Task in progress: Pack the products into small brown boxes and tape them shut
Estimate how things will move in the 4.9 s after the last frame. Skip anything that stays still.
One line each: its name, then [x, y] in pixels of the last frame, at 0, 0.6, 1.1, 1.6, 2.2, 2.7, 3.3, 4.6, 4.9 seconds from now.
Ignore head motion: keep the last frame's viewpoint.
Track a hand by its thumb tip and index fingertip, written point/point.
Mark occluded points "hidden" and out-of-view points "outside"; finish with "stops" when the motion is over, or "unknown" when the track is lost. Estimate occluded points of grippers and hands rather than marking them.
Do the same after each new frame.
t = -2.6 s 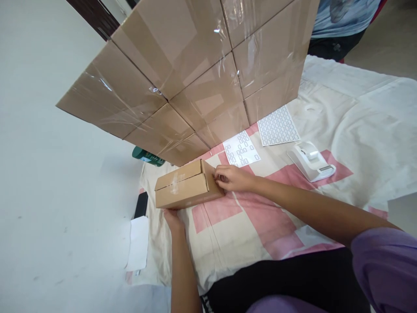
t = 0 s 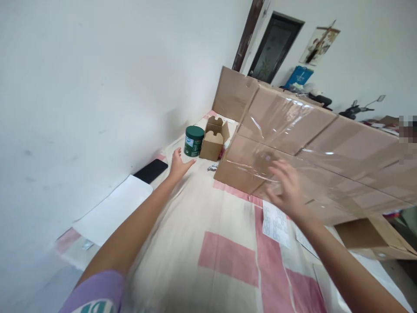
small brown box with notched flaps: [213, 143] [206, 129] [220, 226] [248, 288] [238, 260] [232, 248] [231, 242] [232, 226] [240, 230]
green canister: [194, 142] [194, 191] [194, 289] outside [263, 273] [251, 253] [249, 263] hidden hidden
right hand: [266, 186]/[268, 169] [195, 147]/[195, 151] [255, 296]/[252, 304] outside outside [279, 296]/[284, 299] [284, 290]/[297, 267] [270, 238]/[276, 211] [285, 252]/[265, 226]

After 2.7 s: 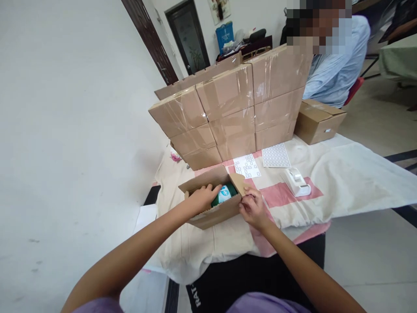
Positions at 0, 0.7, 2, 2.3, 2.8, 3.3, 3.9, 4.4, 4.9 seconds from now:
small brown box with notched flaps: [212, 201] [211, 198] [207, 189] [209, 187] stops
green canister: [222, 195] [208, 183] stops
left hand: [209, 202]/[220, 188] [150, 213]/[168, 192] [185, 195]/[187, 189] [188, 194]/[193, 189] [208, 197]/[205, 185] [211, 195]/[206, 185] [214, 194]/[208, 182] [212, 193]/[206, 183] [209, 191]/[205, 180]
right hand: [242, 204]/[241, 204] [242, 199]/[244, 182] [220, 179]/[220, 161] [225, 180]/[217, 175] [222, 183]/[218, 177] [223, 183]/[220, 179] [222, 182]/[220, 178] [222, 182]/[220, 176] [230, 175]/[226, 167]

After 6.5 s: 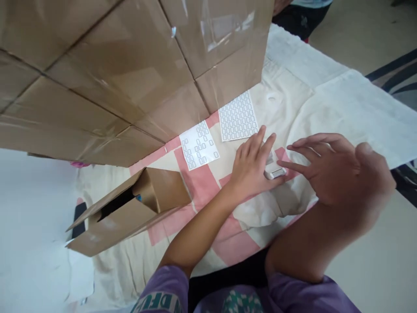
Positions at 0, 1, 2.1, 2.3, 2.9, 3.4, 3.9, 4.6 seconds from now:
left hand: [289, 177]/[275, 136] [293, 177]/[275, 138] [285, 174]/[275, 136] [284, 174]/[275, 136] [282, 174]/[272, 136] [277, 179]/[272, 141] [275, 180]/[275, 145] [279, 181]/[269, 137]

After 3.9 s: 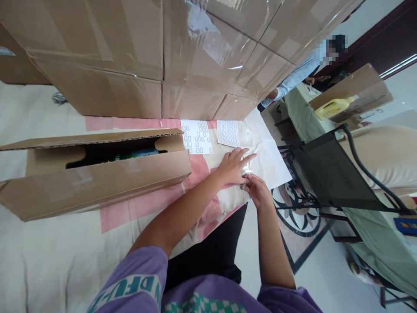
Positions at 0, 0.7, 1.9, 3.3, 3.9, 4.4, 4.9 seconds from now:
right hand: [248, 176]/[246, 177] [250, 177]/[248, 182] [247, 177]/[246, 181] [245, 178]/[244, 181] [244, 178]/[244, 181] [243, 182]/[246, 185] [250, 183]/[251, 190]

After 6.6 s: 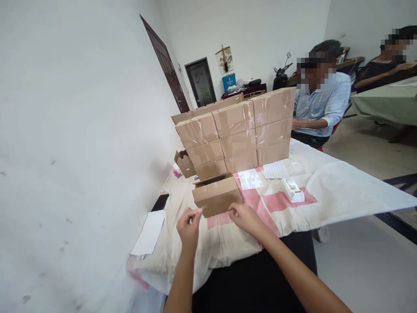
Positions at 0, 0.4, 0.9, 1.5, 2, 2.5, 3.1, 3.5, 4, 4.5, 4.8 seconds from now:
small brown box with notched flaps: [217, 196] [218, 198] [217, 196] [217, 195] [217, 194] [205, 187] stops
partly used label sheet: [250, 179] [250, 179] [250, 179] [250, 179] [250, 179] [246, 178] [242, 181] [250, 195] stops
strip of clear tape: [215, 210] [209, 180] [207, 187] [206, 187] [205, 188] [202, 195] hidden hidden hidden hidden hidden
left hand: [201, 210]/[203, 219] [200, 175]/[201, 180] [203, 189]/[198, 193] [206, 188]/[199, 185] [201, 192]/[199, 185] unknown
right hand: [229, 213]/[228, 215] [219, 185]/[217, 178] [219, 186]/[218, 178] [219, 185]/[218, 177] [218, 185]/[217, 178] [241, 185]/[249, 170] [245, 181]/[245, 181] [250, 193]/[250, 193] [249, 184]/[250, 185] [244, 187]/[243, 187] [246, 188]/[243, 185]

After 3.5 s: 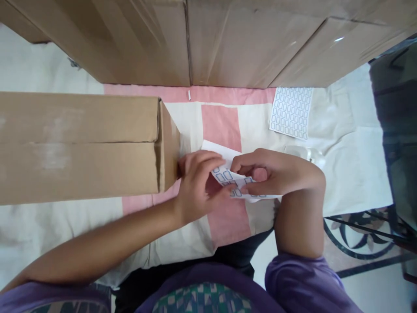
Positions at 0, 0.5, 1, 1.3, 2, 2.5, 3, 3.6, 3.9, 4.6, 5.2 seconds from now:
partly used label sheet: [235, 174] [237, 169] [234, 173] [241, 176] [242, 175] [241, 166] [242, 172] [244, 170] [243, 168] [238, 174] [240, 174]
left hand: [234, 184]/[226, 164] [215, 173]/[211, 171] [222, 175]/[216, 180] [218, 171]/[218, 156] [236, 198]/[221, 149] [208, 163]/[219, 141] [212, 162]/[223, 142] [217, 173]/[238, 155] [220, 175]/[240, 160] [219, 166]/[223, 158] [223, 173]/[227, 151]
right hand: [242, 192]/[241, 187] [249, 163]/[249, 163] [235, 171]/[228, 164] [239, 175]/[230, 153] [236, 168]/[223, 150] [235, 154]/[231, 152] [233, 154]/[235, 157] [233, 151]/[238, 154] [237, 137]/[244, 150] [229, 152]/[231, 152] [228, 147]/[229, 148]

